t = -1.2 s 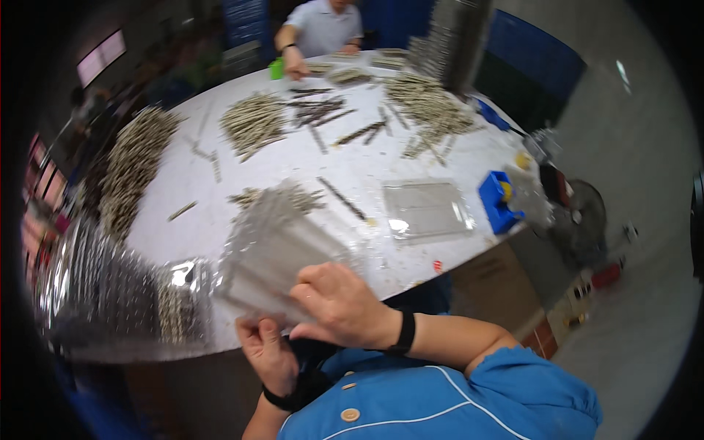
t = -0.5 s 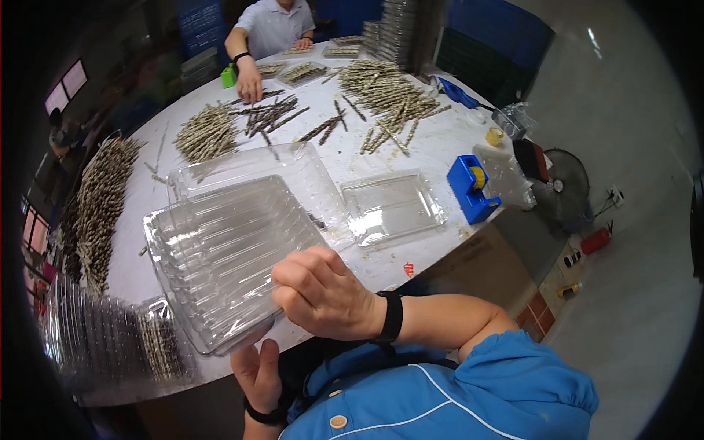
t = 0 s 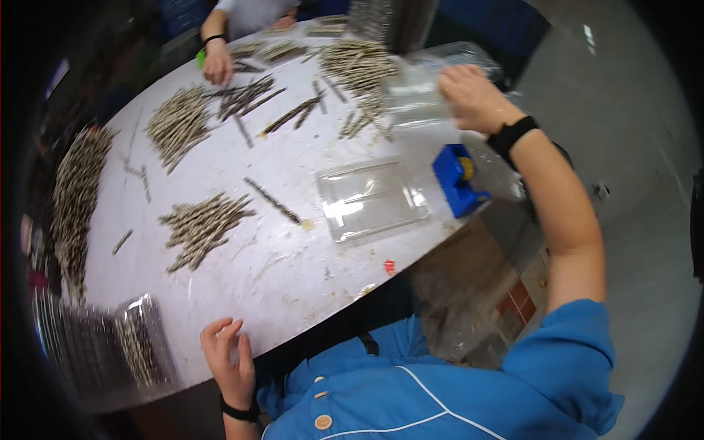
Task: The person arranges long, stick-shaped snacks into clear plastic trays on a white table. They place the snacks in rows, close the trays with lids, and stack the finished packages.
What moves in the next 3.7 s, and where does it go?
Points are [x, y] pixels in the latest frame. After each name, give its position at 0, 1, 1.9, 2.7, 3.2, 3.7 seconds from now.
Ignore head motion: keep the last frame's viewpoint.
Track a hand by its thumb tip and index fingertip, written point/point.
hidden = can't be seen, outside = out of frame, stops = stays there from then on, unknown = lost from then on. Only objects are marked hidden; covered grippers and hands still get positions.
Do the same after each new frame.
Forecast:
clear plastic tray: [427, 93] [422, 117] [419, 110] [419, 110] [419, 110] hidden
dark twisted snack stick: [273, 201] [273, 201] [300, 141] [276, 104] hidden hidden
pair of dark snack sticks: [327, 92] [327, 92] [327, 92] [327, 92] [332, 120] [279, 101]
left hand: [244, 336]/[240, 324] [254, 339]/[243, 318] [253, 333]/[245, 314] [271, 342]/[262, 324] [295, 345]/[286, 328] [289, 328]/[281, 317]
right hand: [460, 110]/[444, 92] [454, 111]/[440, 98] [297, 150]/[305, 157] [281, 102]/[288, 106] [336, 132]/[348, 134] [291, 100]/[291, 110]

